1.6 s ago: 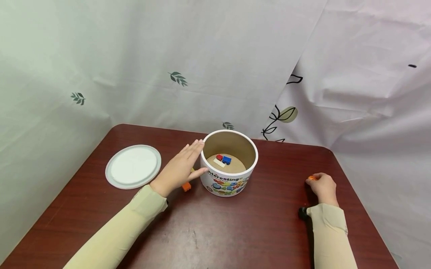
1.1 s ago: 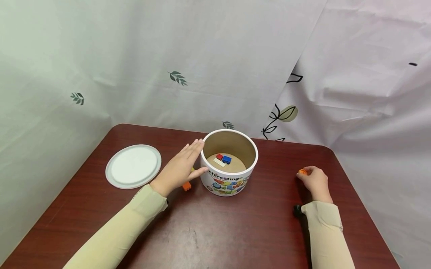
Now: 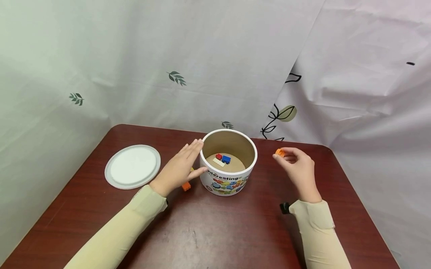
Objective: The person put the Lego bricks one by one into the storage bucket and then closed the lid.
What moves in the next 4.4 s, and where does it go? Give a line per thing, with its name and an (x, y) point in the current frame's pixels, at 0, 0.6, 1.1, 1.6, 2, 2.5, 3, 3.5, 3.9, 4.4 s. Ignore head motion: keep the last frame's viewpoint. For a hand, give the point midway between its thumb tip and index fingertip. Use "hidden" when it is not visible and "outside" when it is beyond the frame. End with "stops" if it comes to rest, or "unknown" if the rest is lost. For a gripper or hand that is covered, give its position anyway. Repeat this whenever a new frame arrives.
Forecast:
round orange toy brick: (280, 152) (260, 151) (243, 144) (238, 143) (231, 170) stops
right hand: (277, 154) (255, 152) (238, 145) (233, 142) (237, 142) (245, 145) (246, 153) stops

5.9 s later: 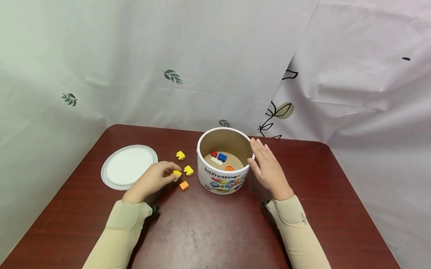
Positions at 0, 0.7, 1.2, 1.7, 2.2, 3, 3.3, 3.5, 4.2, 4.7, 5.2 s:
yellow toy brick: (177, 174) (190, 171) (195, 159) (213, 147) (224, 151) (220, 167) stops
left hand: (174, 176) (188, 171) (194, 158) (211, 147) (225, 143) (186, 145) (174, 157) (174, 162) (170, 171) (171, 171) (173, 167)

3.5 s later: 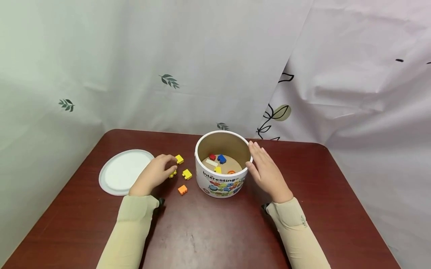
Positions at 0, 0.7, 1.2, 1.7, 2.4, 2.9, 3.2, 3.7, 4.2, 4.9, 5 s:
yellow toy brick: (173, 174) (171, 173) (172, 173) (173, 170) (178, 157) (185, 153) (199, 152) (223, 143) (231, 166) stops
left hand: (172, 166) (169, 175) (170, 175) (171, 171) (175, 159) (183, 154) (196, 154) (223, 145) (226, 139) (182, 144) (178, 148)

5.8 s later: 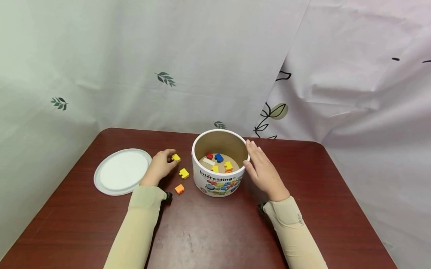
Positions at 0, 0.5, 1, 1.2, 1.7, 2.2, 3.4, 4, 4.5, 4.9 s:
yellow toy brick: (176, 158) (176, 161) (176, 162) (177, 161) (179, 156) (182, 150) (219, 144) (211, 165) stops
left hand: (171, 156) (172, 161) (172, 163) (173, 161) (175, 156) (177, 149) (216, 144) (216, 142) (186, 147) (178, 162)

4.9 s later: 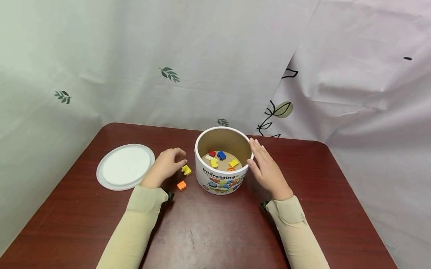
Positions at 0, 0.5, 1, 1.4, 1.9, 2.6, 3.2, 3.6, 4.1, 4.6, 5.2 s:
yellow toy brick: (187, 170) (187, 170) (186, 169) (187, 169) (188, 165) (188, 152) (191, 143) (207, 139) (225, 147) hidden hidden
left hand: (181, 159) (182, 169) (183, 171) (183, 172) (184, 166) (183, 153) (186, 143) (203, 139) (222, 143) (209, 141) (185, 155)

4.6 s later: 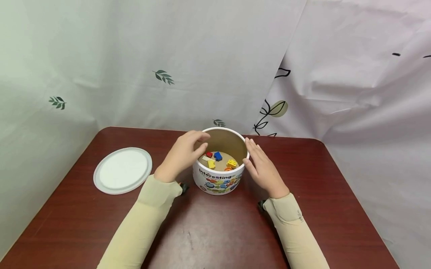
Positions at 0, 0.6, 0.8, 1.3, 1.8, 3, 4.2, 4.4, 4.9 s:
square orange toy brick: (179, 187) (179, 187) (179, 187) (179, 189) (180, 183) (181, 173) (183, 156) (182, 153) (193, 146)
left hand: (204, 141) (181, 156) (180, 165) (179, 186) (177, 188) (177, 174) (179, 156) (178, 151) (189, 146)

